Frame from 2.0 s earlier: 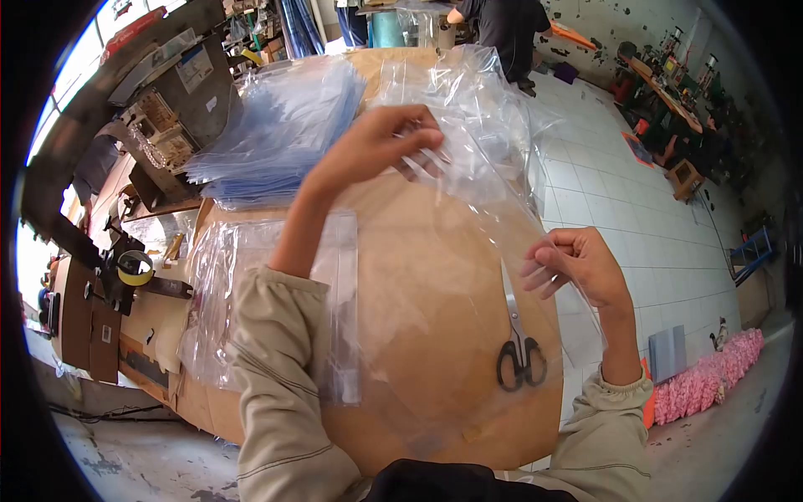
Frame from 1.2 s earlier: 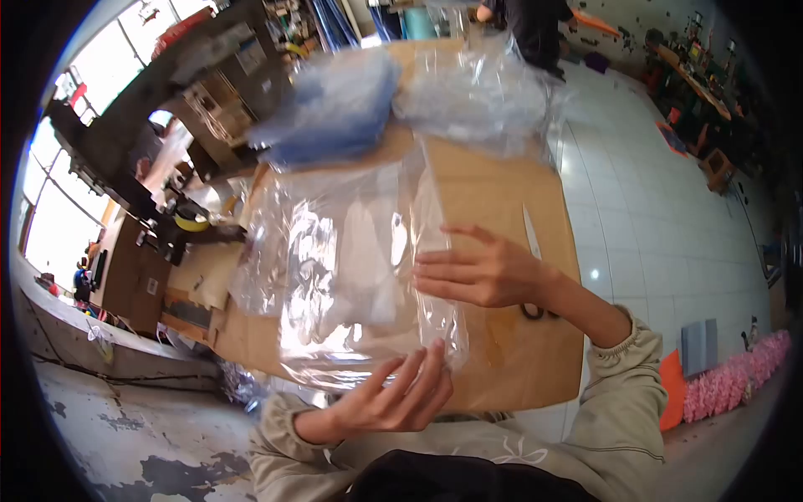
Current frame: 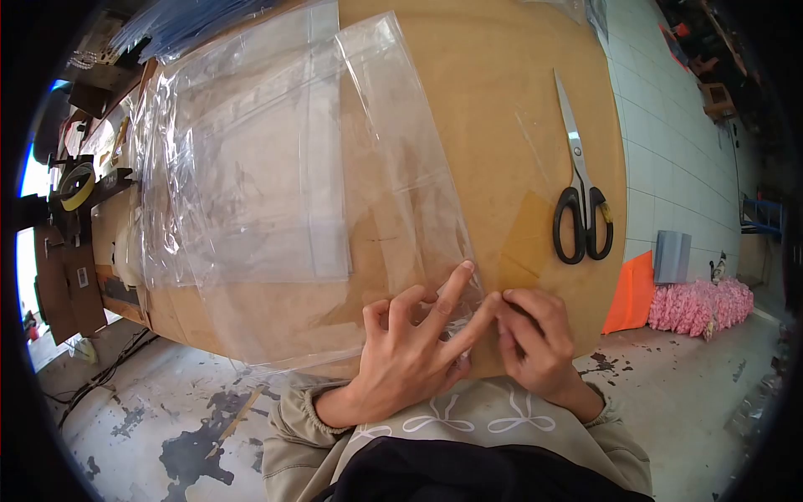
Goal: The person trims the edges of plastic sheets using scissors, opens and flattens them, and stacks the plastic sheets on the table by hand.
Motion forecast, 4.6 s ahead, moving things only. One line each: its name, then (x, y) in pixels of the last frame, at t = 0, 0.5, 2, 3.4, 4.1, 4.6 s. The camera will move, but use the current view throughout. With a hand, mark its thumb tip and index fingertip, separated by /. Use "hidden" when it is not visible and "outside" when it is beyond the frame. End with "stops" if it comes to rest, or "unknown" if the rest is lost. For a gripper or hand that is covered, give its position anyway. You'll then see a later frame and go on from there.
black-handled scissors: (578, 163) (578, 163) (578, 163) (578, 163) (616, 283) (550, 356)
left hand: (450, 345)/(490, 306) (446, 348)/(478, 336) (465, 372)/(466, 374) (459, 349)/(486, 351) (484, 321)/(504, 317) (490, 309)/(504, 296)
right hand: (506, 320)/(500, 296) (492, 333)/(485, 321) (498, 326)/(489, 333) (494, 331)/(496, 326) (595, 382)/(583, 293) (536, 409)/(536, 393)

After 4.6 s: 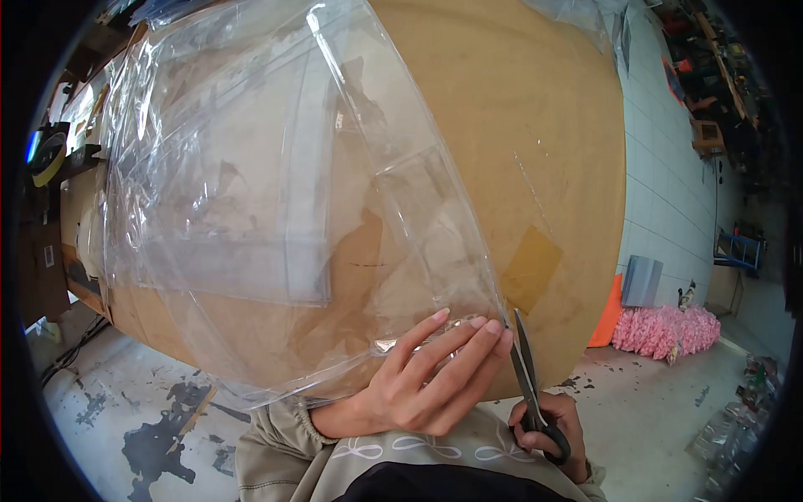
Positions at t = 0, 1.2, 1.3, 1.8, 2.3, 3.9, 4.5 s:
black-handled scissors: (531, 389) (529, 382) (529, 382) (523, 381) (522, 387) (557, 256) (557, 256)
left hand: (480, 345)/(499, 338) (471, 340)/(497, 329) (473, 340)/(498, 329) (471, 342)/(496, 326) (472, 341)/(497, 330) (441, 395)/(470, 392) unknown
right hand: (513, 440)/(513, 423) (511, 426)/(519, 408) (510, 426)/(520, 409) (500, 428)/(516, 406) (505, 434)/(511, 410) (587, 134)/(587, 128) unknown

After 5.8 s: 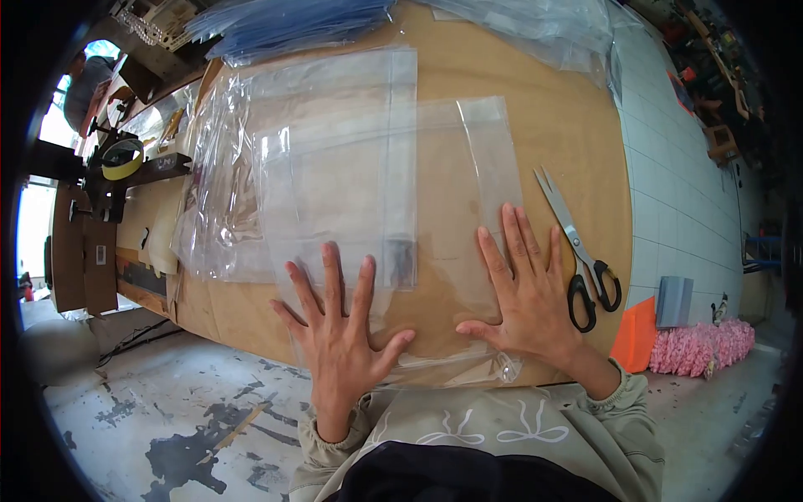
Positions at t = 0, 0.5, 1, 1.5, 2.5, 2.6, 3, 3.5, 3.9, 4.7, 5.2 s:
clear plastic sheet: (389, 245) (398, 252) (397, 245) (399, 255) (420, 248) (399, 205) (321, 154) (318, 178) (322, 190) (324, 204) (310, 188)
left hand: (411, 328)/(367, 262) (424, 392)/(425, 333) (372, 376)/(405, 362) (353, 383)/(370, 357) (261, 320)/(283, 319) (200, 260)/(214, 247) (168, 213)/(181, 207) (184, 232)/(181, 200) (196, 220)/(174, 183) (182, 224)/(183, 195) (187, 229)/(178, 206)
right hand: (458, 329)/(486, 228) (454, 407)/(428, 332) (476, 392)/(440, 364) (463, 388)/(440, 365) (530, 148)/(519, 144) (537, 125)/(521, 125) (433, 161)/(434, 156) (422, 181)/(428, 180) (285, 156)/(293, 120) (218, 133)/(209, 123) (202, 112)/(197, 107)

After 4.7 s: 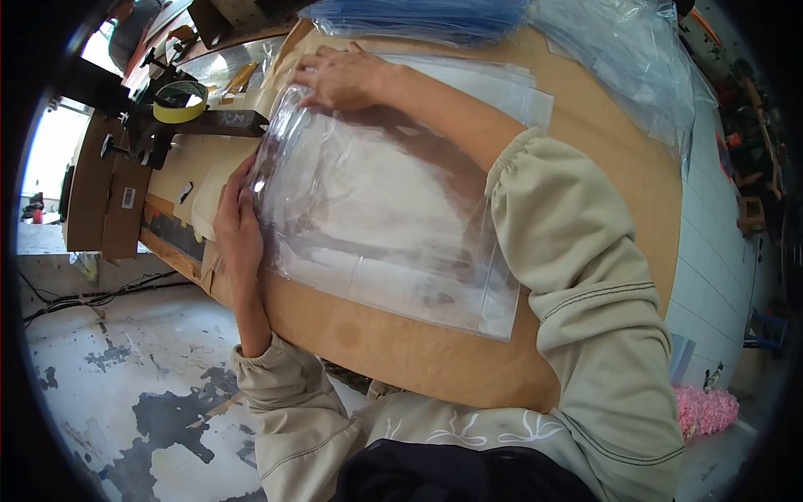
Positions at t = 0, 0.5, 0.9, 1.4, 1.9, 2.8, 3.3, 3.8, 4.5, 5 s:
clear plastic sheet: (391, 201) (382, 181) (391, 185) (392, 168) (387, 160) stops
clear plastic sheet: hidden hidden hidden hidden hidden (641, 69) (614, 272) (588, 345) (589, 305) (514, 329)
left hand: (242, 191)/(250, 159) (251, 199)/(243, 171) (240, 207)/(237, 193) (411, 310)/(437, 245) (417, 306)/(435, 244) (414, 304)/(435, 245) (437, 399)/(425, 259) (470, 385)/(467, 375) (493, 379)/(479, 294) (336, 324)/(339, 293)
right hand: (303, 101)/(292, 86) (286, 72)/(279, 65) (330, 41)/(349, 19) (494, 273)/(495, 222) (647, 73)/(643, 55) (720, 101)/(721, 98) (758, 217)/(748, 216) (708, 278)/(698, 274) (690, 222)/(680, 218) (703, 270)/(682, 236)

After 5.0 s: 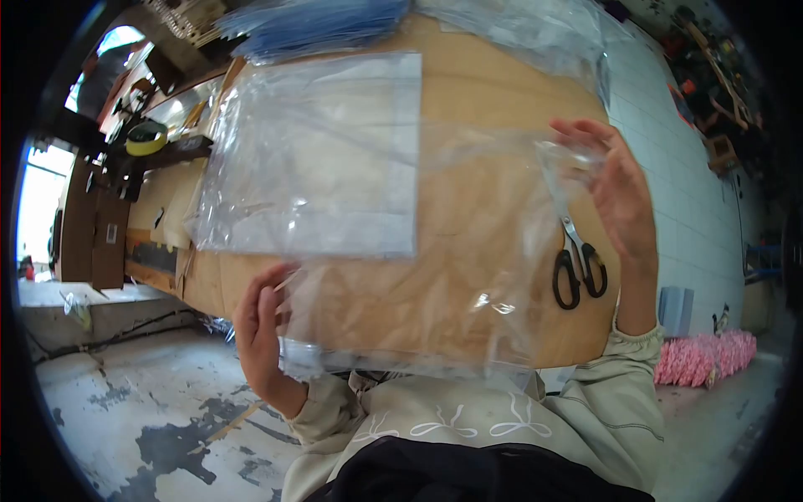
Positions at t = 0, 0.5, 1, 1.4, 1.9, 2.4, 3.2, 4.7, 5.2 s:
clear plastic sheet: (414, 251) (412, 259) (393, 215) (392, 214) (385, 204) (385, 210) (384, 208) (368, 214) (376, 216)
left hand: (275, 290)/(277, 264) (288, 294)/(286, 290) (233, 286)/(238, 292) (244, 275)/(240, 274) (476, 334)/(499, 315) (478, 328)/(473, 311) (477, 327)/(491, 302) (480, 324)/(491, 298) (476, 313)/(486, 295)
right hand: (611, 146)/(579, 128) (560, 274)/(561, 237) (529, 316)/(525, 290) (521, 303)/(518, 277) (502, 320)/(504, 310) (518, 303)/(507, 313) (507, 314)/(511, 304) (503, 309)/(515, 313) (505, 304)/(517, 292)

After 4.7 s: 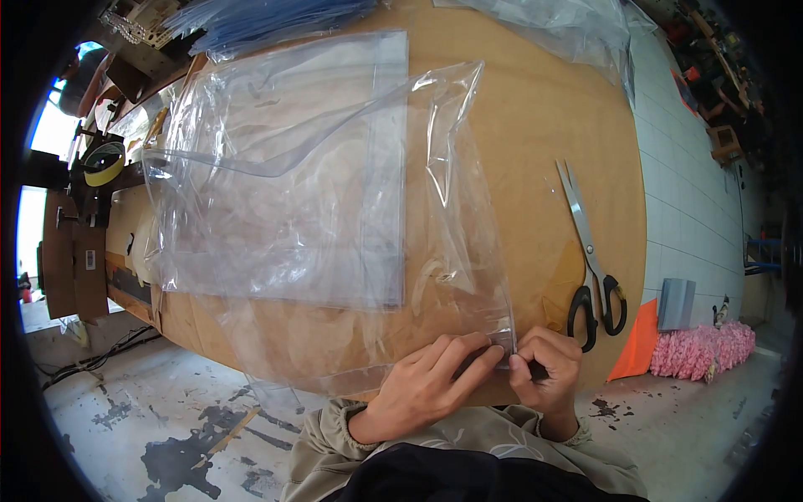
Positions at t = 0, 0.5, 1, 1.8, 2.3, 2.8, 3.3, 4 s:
black-handled scissors: (591, 257) (591, 257) (591, 257) (591, 257) (591, 261) (575, 410) (546, 401) (545, 397)
clear plastic sheet: (345, 245) (352, 254) (356, 253) (355, 254) (355, 262) (366, 258) stops
left hand: (480, 372)/(494, 350) (475, 363)/(488, 350) (475, 371)/(486, 357) (480, 370)/(484, 382) (485, 380)/(491, 366) (510, 356)/(521, 341) (497, 355)/(523, 342) (493, 356)/(524, 342)
right hand: (507, 359)/(521, 364) (510, 359)/(525, 352) (501, 364)/(505, 359) (496, 362)/(502, 356) (569, 319)/(597, 285) (578, 451)/(554, 427) (531, 449)/(535, 429) (527, 445)/(538, 427)

